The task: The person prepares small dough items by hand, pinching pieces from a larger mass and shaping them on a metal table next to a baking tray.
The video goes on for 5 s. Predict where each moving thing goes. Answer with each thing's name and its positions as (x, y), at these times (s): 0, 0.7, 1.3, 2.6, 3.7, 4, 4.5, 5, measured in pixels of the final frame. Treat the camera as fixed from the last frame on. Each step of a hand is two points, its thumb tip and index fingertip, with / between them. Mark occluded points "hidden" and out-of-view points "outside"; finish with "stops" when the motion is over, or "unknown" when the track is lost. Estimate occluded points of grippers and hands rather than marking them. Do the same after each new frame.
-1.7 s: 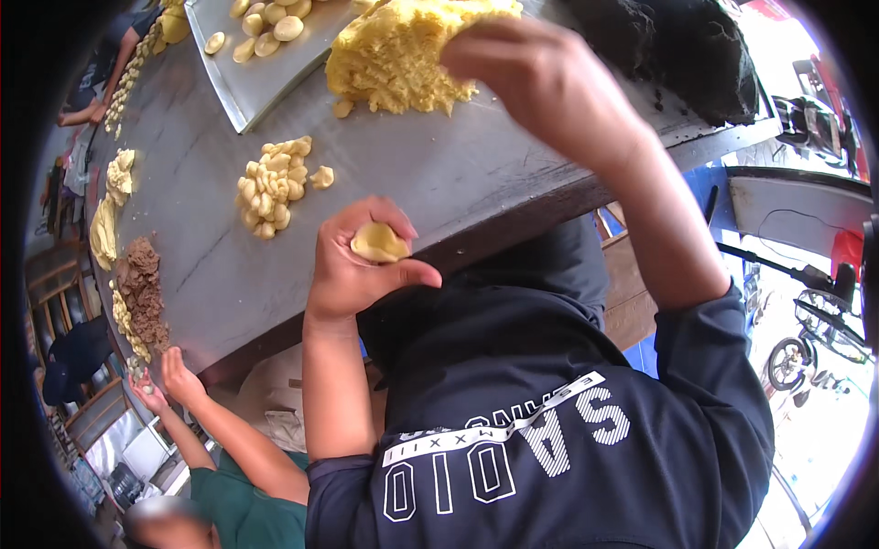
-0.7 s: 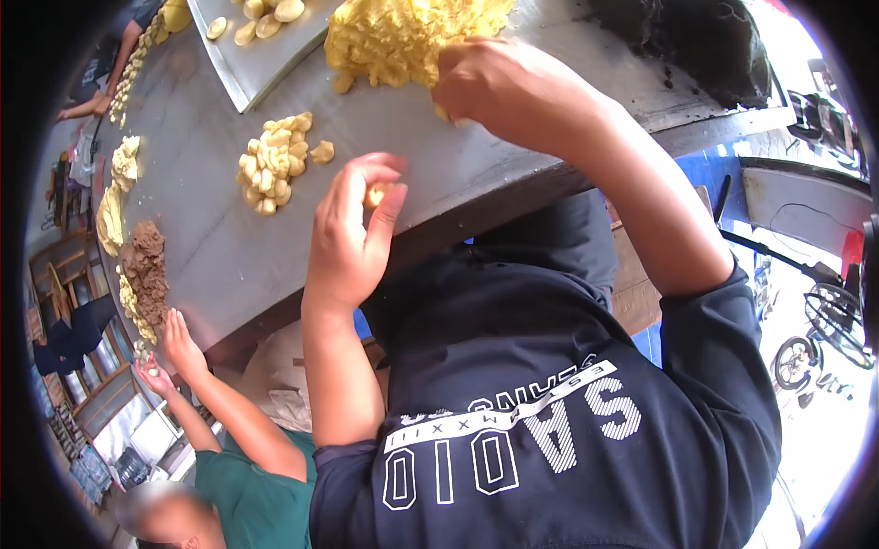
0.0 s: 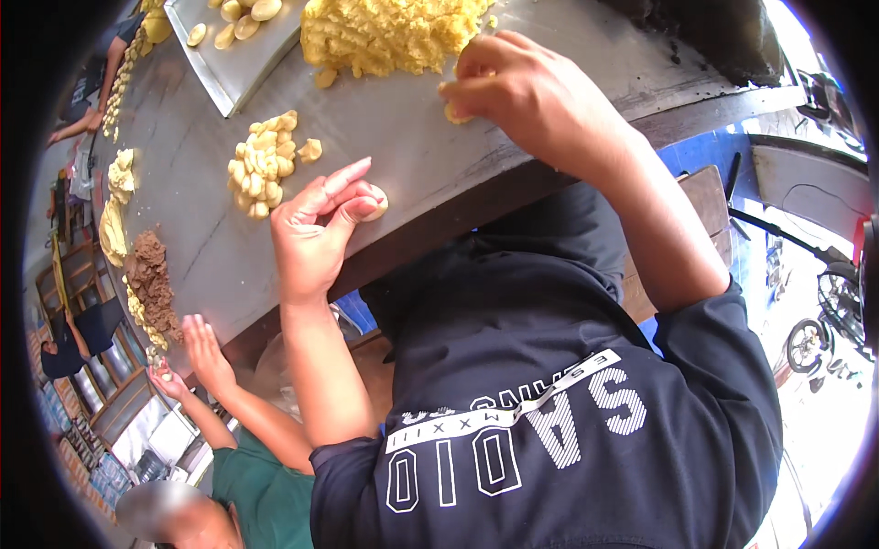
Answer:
pale dough wrapper: hidden hidden hidden hidden (357, 190) (283, 198) (323, 189) (375, 195)
lump of yellow filling: (456, 108) (474, 72) (487, 103) hidden (420, 121) (364, 169) (424, 163) (378, 191)
left hand: (377, 203)/(363, 157) (362, 195)/(350, 190) (360, 206)/(342, 187) (400, 95)/(371, 116) (317, 185)/(321, 178) (257, 208)/(259, 184) (299, 190)/(300, 167) (385, 178)/(369, 160)
right hand: (477, 106)/(454, 95) (500, 95)/(478, 80) (482, 132)/(486, 112) (474, 114)/(474, 96) (440, 135)/(423, 130) (400, 196)/(388, 187) (452, 191)/(429, 177) (393, 192)/(380, 178)

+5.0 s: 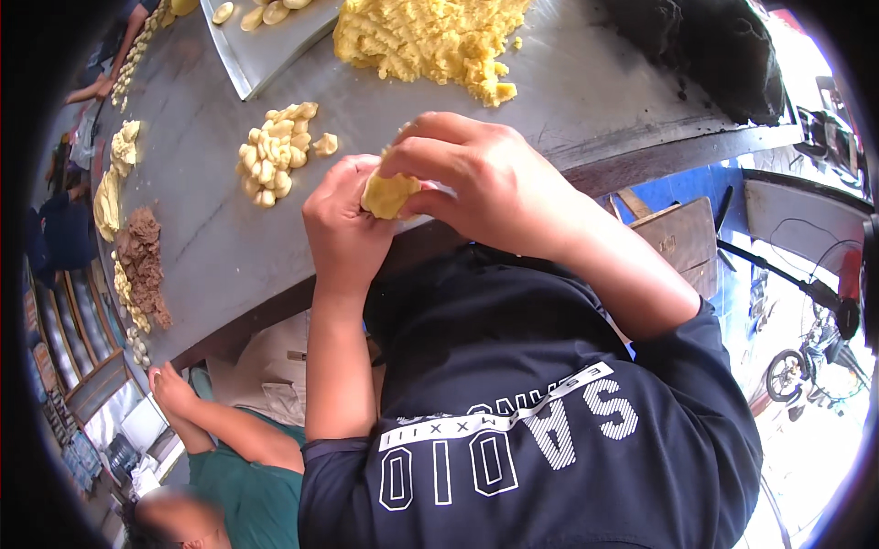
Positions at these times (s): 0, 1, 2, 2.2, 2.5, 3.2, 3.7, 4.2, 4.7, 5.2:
pale dough wrapper: (385, 196) (389, 196) (420, 227) (412, 211) (275, 210) (365, 177) (356, 182) (388, 196) (390, 198) (376, 203)
lump of yellow filling: hidden hidden hidden hidden hidden hidden (503, 81) (448, 137) (473, 141) (489, 120)
left hand: (397, 180)/(383, 160) (401, 200)/(412, 180) (468, 240)/(425, 213) (461, 214)/(419, 201) (317, 193)/(305, 205) (333, 165)/(363, 177) (377, 192)/(376, 183) (387, 195)/(385, 145) (398, 200)/(368, 149) (371, 184)/(362, 178)
right hand: (409, 194)/(399, 179) (499, 135)/(490, 130) (425, 208)/(416, 165) (446, 148)/(427, 105) (490, 87)/(482, 84) (456, 100)/(454, 96) (512, 83)/(494, 63) (480, 163)/(468, 160) (490, 146)/(481, 132) (495, 133)/(487, 119)

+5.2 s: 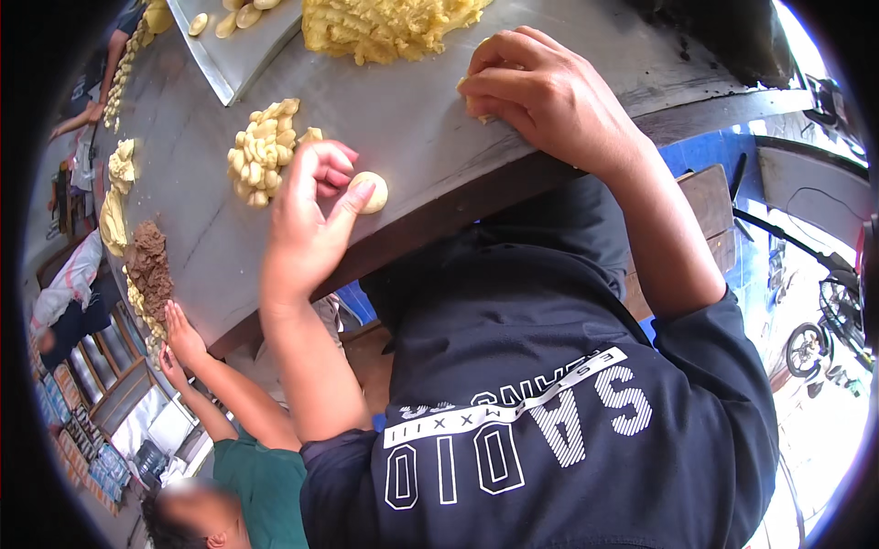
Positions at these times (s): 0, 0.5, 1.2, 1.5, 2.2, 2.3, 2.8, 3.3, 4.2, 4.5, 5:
pale dough wrapper: (368, 192) (351, 186) hidden hidden hidden hidden hidden hidden hidden hidden hidden
small pale dough piece: (312, 136) (312, 136) (344, 173) (350, 193) (351, 192) (351, 192) (352, 191) (368, 182) (374, 175) (365, 182) (391, 205)
lump of yellow filling: (475, 96) (477, 93) (464, 79) (463, 75) (463, 72) (448, 68) (454, 128) (374, 179) (376, 174) (380, 185) (386, 202)
left hand: (361, 174)/(351, 169) (336, 178)/(300, 158) (363, 180)/(341, 159) (348, 188)/(325, 161) (409, 92)/(397, 98) (376, 73)/(378, 76) (335, 182)/(327, 175) (382, 171)/(370, 146) (358, 157)/(390, 167) (376, 161)/(386, 167) (462, 228)/(407, 193)
right hand: (483, 109)/(473, 95) (474, 113)/(464, 85) (480, 100)/(470, 82) (479, 90)/(462, 66) (474, 110)/(475, 101) (461, 110)/(469, 101) (478, 146)/(457, 115) (396, 181)/(384, 157) (505, 77)/(471, 42) (497, 100)/(460, 77) (410, 186)/(387, 137)

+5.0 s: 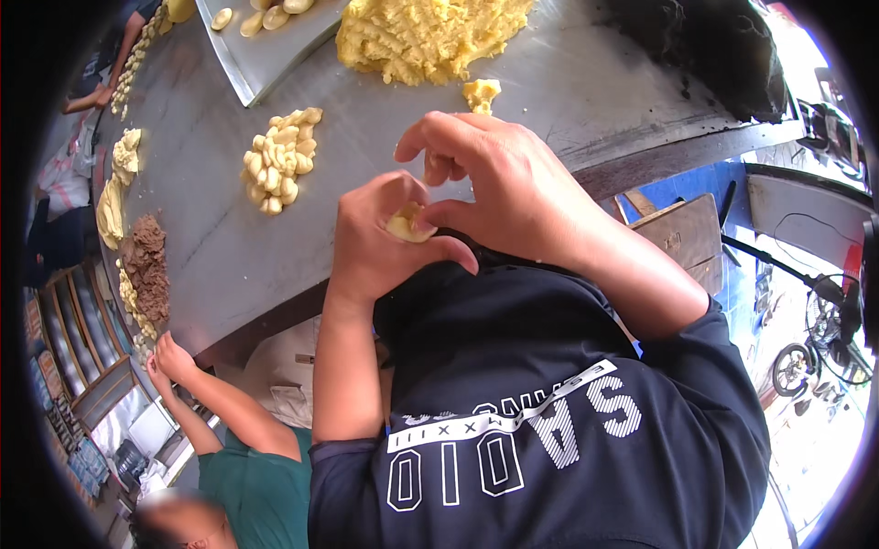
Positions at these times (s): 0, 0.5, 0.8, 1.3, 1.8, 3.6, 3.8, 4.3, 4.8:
small pale dough piece: (409, 224) (379, 215) (355, 205) (377, 201) (397, 197) (387, 207) (387, 207) hidden hidden
lump of yellow filling: (481, 95) (483, 101) (474, 93) (458, 80) (460, 120) (486, 117) (488, 111) (467, 86) (475, 106)
left hand: (473, 250)/(424, 214) (455, 231)/(400, 220) (395, 184)/(385, 205) (377, 206)/(374, 187) (395, 205)/(389, 151) (384, 163)/(368, 169) (387, 157)/(372, 166) (197, 186)/(199, 157) (274, 198)/(249, 196)
right hand: (430, 207)/(412, 158) (492, 136)/(478, 118) (352, 100)/(352, 91) (450, 147)/(434, 128) (480, 128)/(465, 122) (511, 127)/(492, 115) (504, 143)/(483, 127) (499, 125)/(487, 118) (513, 112)/(483, 99)

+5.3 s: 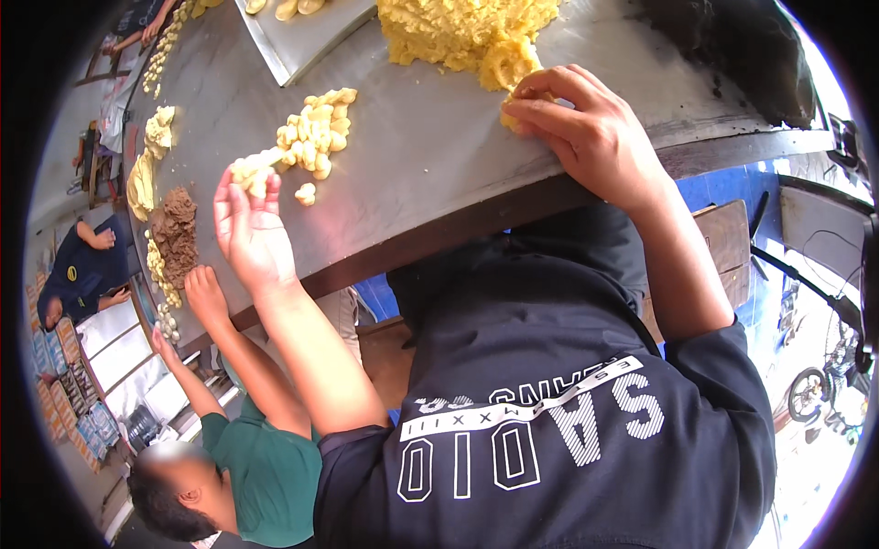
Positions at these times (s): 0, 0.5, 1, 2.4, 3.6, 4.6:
lump of yellow filling: (515, 115) (522, 111) (530, 107) (515, 108) hidden (523, 98)
clump of pale dough pieces: (254, 172) (386, 161) (386, 159) (347, 159) (325, 169) (325, 168)
left hand: (240, 186)/(239, 170) (412, 188)/(372, 158) (368, 175)/(353, 155) (337, 176)/(324, 167) (328, 183)/(309, 163) (315, 192)/(307, 176)
right hand: (532, 130)/(513, 110) (534, 118)/(512, 84) (545, 95)/(533, 69) (517, 130)/(506, 100) (359, 149)/(342, 138) (346, 160)/(332, 137)

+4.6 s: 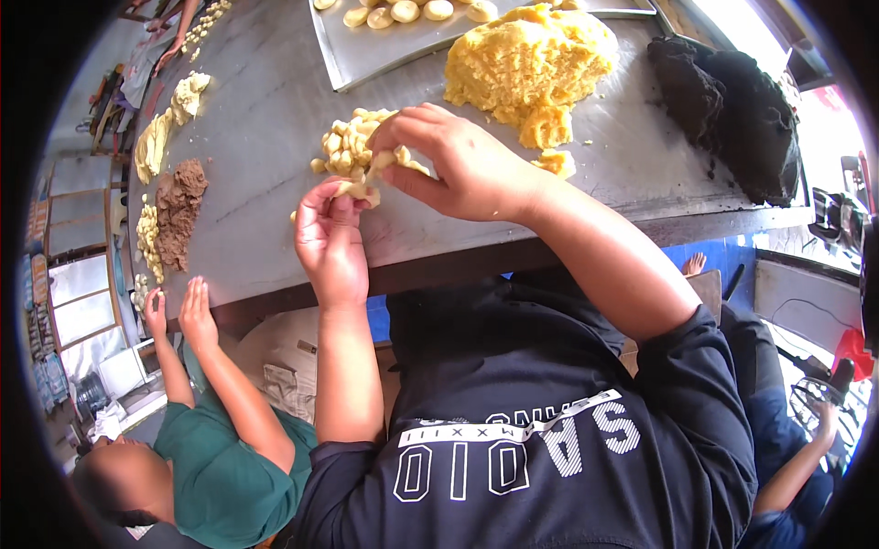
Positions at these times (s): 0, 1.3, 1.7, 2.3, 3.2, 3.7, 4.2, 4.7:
lump of yellow filling: (554, 163) (554, 163) (554, 163) (554, 163) (554, 163) (554, 163) (562, 172) (569, 180)
clump of pale dough pieces: (368, 178) (391, 175) (408, 152) (398, 147) (401, 156) (402, 174) hidden hidden
small pale dough piece: hidden hidden hidden (412, 173) (412, 173) (412, 173) (412, 173) (442, 210)
left hand: (349, 198)/(344, 181) (424, 210)/(391, 175) (358, 196)/(347, 177) (420, 178)/(396, 157) (385, 177)/(402, 166) (387, 184)/(402, 177) (433, 180)/(425, 158) (448, 213)/(445, 191)
right hand: (391, 176)/(384, 152) (395, 192)/(391, 169) (400, 154)/(385, 127) (423, 145)/(423, 126) (408, 153)/(395, 131) (412, 154)/(390, 142) (503, 146)/(491, 135) (564, 207)/(554, 198)

